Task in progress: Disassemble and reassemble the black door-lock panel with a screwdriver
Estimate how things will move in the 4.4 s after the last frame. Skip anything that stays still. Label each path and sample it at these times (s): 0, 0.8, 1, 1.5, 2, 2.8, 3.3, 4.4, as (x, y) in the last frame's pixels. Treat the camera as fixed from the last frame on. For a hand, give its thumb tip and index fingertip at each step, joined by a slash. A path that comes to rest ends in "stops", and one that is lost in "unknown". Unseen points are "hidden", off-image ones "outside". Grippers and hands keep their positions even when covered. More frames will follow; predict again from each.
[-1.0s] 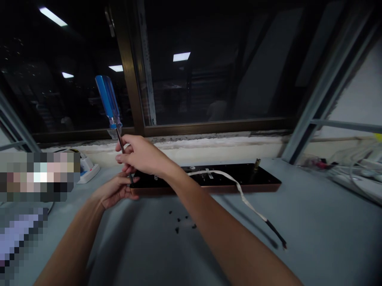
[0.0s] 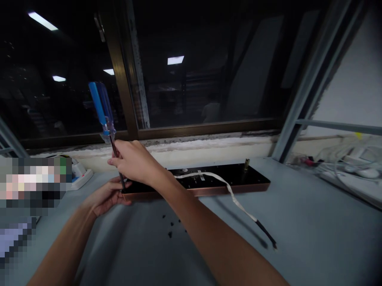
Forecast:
blue-handled screwdriver: (110, 135) (111, 134) (107, 135) (113, 133) (106, 136) (121, 107) (242, 118) (262, 167)
left hand: (132, 187)/(133, 179) (132, 187)/(134, 177) (131, 187)/(133, 179) (127, 190)/(133, 178) (127, 190)/(132, 179) (130, 180)/(137, 178) (130, 168)/(130, 166) (178, 217)/(183, 219)
right hand: (110, 161)/(113, 161) (114, 162)/(108, 162) (112, 167)/(97, 157) (118, 163)/(110, 161) (104, 165)/(118, 161) (111, 138)/(120, 144) (192, 152)/(199, 158) (231, 177)/(228, 178)

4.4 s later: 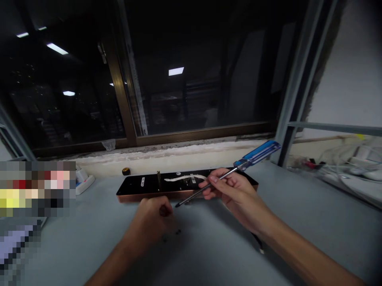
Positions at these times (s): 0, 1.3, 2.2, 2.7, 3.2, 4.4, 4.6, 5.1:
blue-handled screwdriver: (238, 168) (240, 172) (208, 124) (185, 132) (177, 132) (180, 131) (182, 131) (182, 125)
small black screw: hidden (174, 201) (178, 185) (176, 187) (175, 187) hidden hidden hidden
left hand: (169, 218)/(172, 221) (177, 200)/(173, 202) (172, 192)/(182, 206) (165, 191)/(171, 196) (166, 191)/(172, 197) (173, 211)/(174, 220) (170, 217)/(173, 227) (175, 220)/(177, 233)
right hand: (210, 177)/(210, 179) (207, 180)/(206, 180) (186, 144)/(194, 150) (170, 153)/(178, 158) (170, 164)/(168, 162) (171, 162)/(170, 159) (173, 160)/(173, 161) (171, 153)/(175, 158)

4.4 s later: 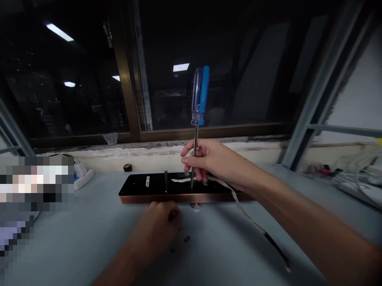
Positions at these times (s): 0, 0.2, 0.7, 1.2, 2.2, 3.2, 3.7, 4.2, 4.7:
blue-handled screwdriver: (197, 125) (199, 124) (201, 117) (258, 98) (237, 113) (211, 124) (206, 124) (198, 125) (206, 124)
small black screw: hidden hidden hidden (164, 176) (170, 186) (199, 184) stops
left hand: (182, 215)/(183, 226) (178, 221)/(182, 233) (184, 225)/(186, 240) (164, 186)/(164, 180) (171, 187)/(170, 181) (137, 175)/(133, 172) stops
right hand: (183, 160)/(183, 157) (186, 158)/(186, 159) (185, 150)/(189, 156) (194, 135)/(196, 142) (184, 161)/(182, 167) (192, 157)/(199, 159) (198, 160)/(195, 156) (189, 162)/(203, 164) (192, 157)/(195, 157)

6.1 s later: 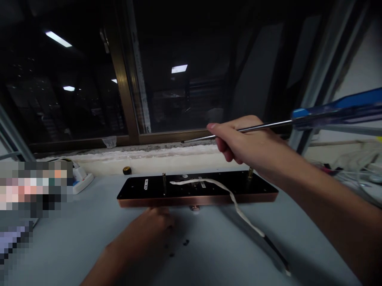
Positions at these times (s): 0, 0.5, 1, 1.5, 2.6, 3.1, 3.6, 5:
blue-handled screwdriver: (295, 121) (292, 120) (262, 135) (261, 140) (262, 157) (262, 165) (271, 146) (255, 126)
small black screw: hidden hidden (162, 194) (165, 204) (161, 191) (162, 191) (170, 190) (214, 185)
left hand: (165, 228)/(172, 240) (164, 190)/(161, 188) (164, 194)/(165, 193) (171, 197)/(165, 189) (161, 189)/(160, 184) (162, 189)/(162, 185) (165, 182)/(170, 182) (138, 181)/(136, 175)
right hand: (207, 127)/(219, 152) (193, 158)/(202, 171) (183, 176)/(196, 190) (186, 184)/(196, 203) (183, 180)/(197, 201) (181, 182)/(206, 203) (193, 176)/(208, 196) (221, 166)/(231, 177)

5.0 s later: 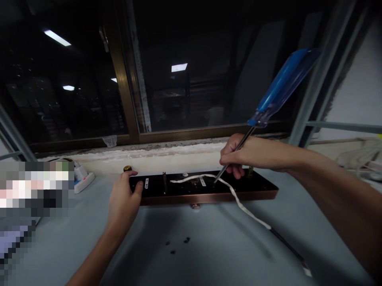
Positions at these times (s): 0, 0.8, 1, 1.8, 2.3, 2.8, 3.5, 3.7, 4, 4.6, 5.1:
blue-handled screwdriver: (255, 124) (259, 124) (268, 119) (347, 85) (283, 106) (256, 121) (218, 122) (223, 120) (218, 121) (219, 121) (239, 122)
small black screw: (214, 183) (217, 183) (215, 180) (222, 158) (225, 178) (218, 181) hidden hidden hidden hidden hidden
left hand: (138, 180)/(137, 174) (148, 181)/(149, 176) (193, 185)/(194, 174) (219, 160)/(219, 158) (221, 173)/(224, 166) (205, 181)/(214, 184) (218, 184)/(216, 187) (212, 186)/(217, 184) (214, 183)/(217, 180) (206, 181)/(215, 177) (210, 183)/(214, 178)
right hand: (221, 164)/(231, 175) (224, 164)/(233, 175) (226, 161)/(235, 172) (247, 136)/(260, 145) (234, 155)/(246, 166) (226, 159)/(233, 169) (210, 156)/(208, 152) (211, 155)/(217, 152) (205, 149)/(210, 147) (210, 153)/(211, 150) (225, 158)/(223, 161)

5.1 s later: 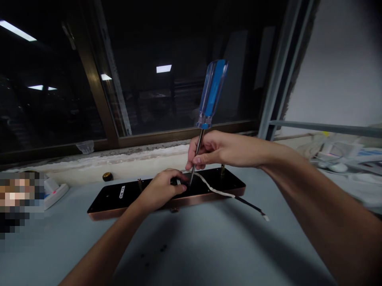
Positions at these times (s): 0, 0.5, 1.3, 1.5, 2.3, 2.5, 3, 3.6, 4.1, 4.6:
blue-handled screwdriver: (203, 127) (203, 127) (192, 126) (189, 127) (229, 139) (197, 126) (189, 127) (187, 127) (180, 130) (177, 130)
right hand: (193, 163)/(191, 166) (193, 163)/(192, 164) (185, 165)/(186, 161) (181, 165)/(185, 163) (204, 175)/(199, 176) (188, 162)/(191, 159) (183, 157)/(175, 149) (176, 157)/(175, 144) (174, 157)/(165, 146) (173, 153)/(181, 160)

